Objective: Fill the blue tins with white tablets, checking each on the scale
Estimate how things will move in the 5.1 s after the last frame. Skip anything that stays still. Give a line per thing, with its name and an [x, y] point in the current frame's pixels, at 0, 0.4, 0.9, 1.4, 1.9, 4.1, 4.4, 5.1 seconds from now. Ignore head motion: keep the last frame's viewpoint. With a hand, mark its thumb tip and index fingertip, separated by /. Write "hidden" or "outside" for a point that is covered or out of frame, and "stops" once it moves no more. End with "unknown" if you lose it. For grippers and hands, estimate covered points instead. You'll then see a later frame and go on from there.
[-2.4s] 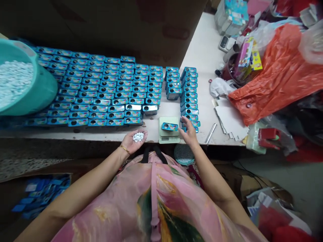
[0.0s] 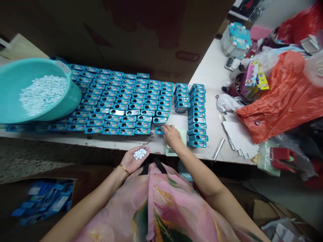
blue tin: [183, 106] [182, 109] [178, 128] [180, 137] [180, 137] [173, 131] [178, 133] [182, 141]
handful of white tablets: [140, 154] [131, 154] [139, 152] [146, 158] [145, 160] [158, 139] [163, 139] [152, 146]
left hand: [141, 149]/[144, 146] [132, 149]/[135, 145] [140, 146]/[143, 143] [149, 151]/[152, 150] [148, 154]/[151, 153] [161, 132]/[162, 132] [166, 133]/[166, 133] [153, 140]/[157, 137]
right hand: [165, 134]/[161, 128] [177, 113]/[176, 110] [184, 130]/[180, 129] [154, 159]/[151, 155] [154, 162]/[151, 161] [167, 145]/[161, 139] [173, 145]/[167, 140] [183, 143]/[185, 136]

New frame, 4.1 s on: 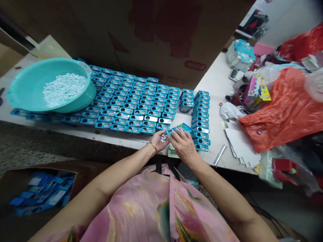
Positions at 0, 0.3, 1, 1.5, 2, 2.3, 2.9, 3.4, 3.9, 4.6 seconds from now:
blue tin: [179, 130] [184, 132] [185, 142] [186, 141] [186, 141] [186, 141] [186, 141] [186, 141] [183, 140] [162, 132]
handful of white tablets: [164, 137] [168, 138] [157, 144] [156, 147] [157, 148] [161, 148] [172, 152] [156, 148] [137, 152] [131, 152]
left hand: [167, 131]/[168, 131] [171, 132]/[171, 133] [158, 138]/[162, 136] [158, 143]/[162, 140] [159, 145]/[163, 141] [163, 148]/[167, 141] [176, 152]/[181, 147] [160, 146]/[162, 141] [140, 149]/[143, 146] [133, 148]/[136, 143]
right hand: [173, 142]/[167, 137] [178, 144]/[172, 138] [187, 144]/[189, 138] [209, 145]/[209, 140] [202, 143]/[200, 139] [192, 144]/[189, 139] [178, 152]/[175, 151] [197, 142]/[196, 137] [185, 145]/[184, 137] [184, 108]/[183, 105]

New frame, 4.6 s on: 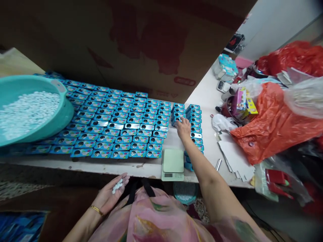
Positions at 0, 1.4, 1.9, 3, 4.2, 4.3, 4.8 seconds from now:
blue tin: [178, 121] [175, 161] stops
handful of white tablets: [118, 186] [142, 182] [141, 193] [152, 179] hidden hidden hidden
left hand: [121, 180]/[124, 173] [146, 177]/[150, 173] [145, 180]/[150, 179] [156, 172]/[162, 168] [151, 171]/[161, 177] [151, 171]/[163, 176] [138, 173]/[147, 172]
right hand: [177, 126]/[176, 123] [175, 167]/[169, 164] [149, 194]/[146, 192] [180, 164]/[175, 161] [155, 188]/[151, 187] [159, 186]/[154, 187] [186, 163]/[185, 161]

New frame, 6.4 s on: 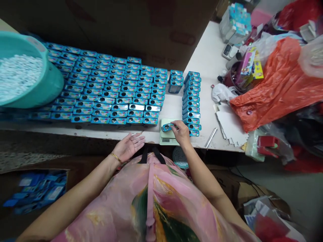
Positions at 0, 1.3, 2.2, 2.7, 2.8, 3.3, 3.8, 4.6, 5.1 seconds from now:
handful of white tablets: hidden outside [129, 135] [142, 141] [146, 139] [142, 140] [142, 142] [137, 145] [149, 133]
left hand: [131, 133]/[138, 132] outside/[2, 68] [131, 131]/[133, 129] [147, 134]/[153, 133] [148, 132]/[149, 131] [143, 134]/[144, 133] [143, 136]/[144, 135] [142, 139]/[146, 137] [151, 127]/[152, 126]
right hand: [171, 126]/[169, 123] [166, 146]/[168, 141] [130, 143]/[128, 138] [145, 142]/[144, 142] [154, 136]/[152, 135] [168, 127]/[165, 125] [173, 127]/[169, 124] [143, 150]/[141, 149] [168, 127]/[165, 126]

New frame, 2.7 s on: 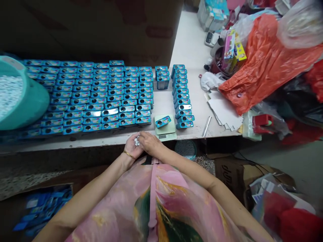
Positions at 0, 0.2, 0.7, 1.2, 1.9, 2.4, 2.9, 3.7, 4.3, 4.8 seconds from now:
handful of white tablets: [137, 141] [141, 138] [137, 140] [137, 142] [132, 146] [143, 132] [133, 145] [140, 137] [132, 140] [130, 141]
left hand: [142, 133]/[146, 131] [141, 132]/[142, 130] [137, 134]/[137, 133] [138, 137]/[138, 135] [137, 140]/[140, 137] [143, 126]/[145, 125] [138, 138]/[143, 134] [139, 132]/[141, 130] [133, 135]/[135, 133] [132, 136]/[133, 134]
right hand: [140, 142]/[139, 141] [148, 134]/[145, 134] [161, 123]/[157, 121] [165, 122]/[161, 120] [139, 149]/[136, 149] [160, 123]/[157, 122] [138, 147]/[136, 146] [155, 128]/[152, 127] [178, 115]/[175, 115] [170, 121]/[168, 114]

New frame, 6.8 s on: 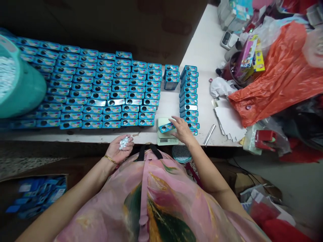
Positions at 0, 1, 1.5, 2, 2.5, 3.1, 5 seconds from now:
blue tin: [167, 127] [168, 101] [165, 91] stops
blue tin: [172, 81] [172, 81] [172, 81] [170, 77] [167, 126] [170, 125] [170, 125]
handful of white tablets: [124, 143] [109, 148] [104, 150] [105, 152] [131, 142] [140, 151] [139, 145]
left hand: [128, 137]/[128, 136] [112, 142]/[111, 142] [108, 145]/[107, 143] [110, 145]/[109, 144] [134, 136]/[136, 135] [144, 142]/[147, 139] [144, 137]/[149, 134]
right hand: [172, 132]/[169, 120] [173, 103]/[171, 96] [169, 87]/[168, 82] [179, 80]/[176, 80] [166, 130]/[161, 128] [152, 133]/[143, 140] [144, 147]/[141, 143]

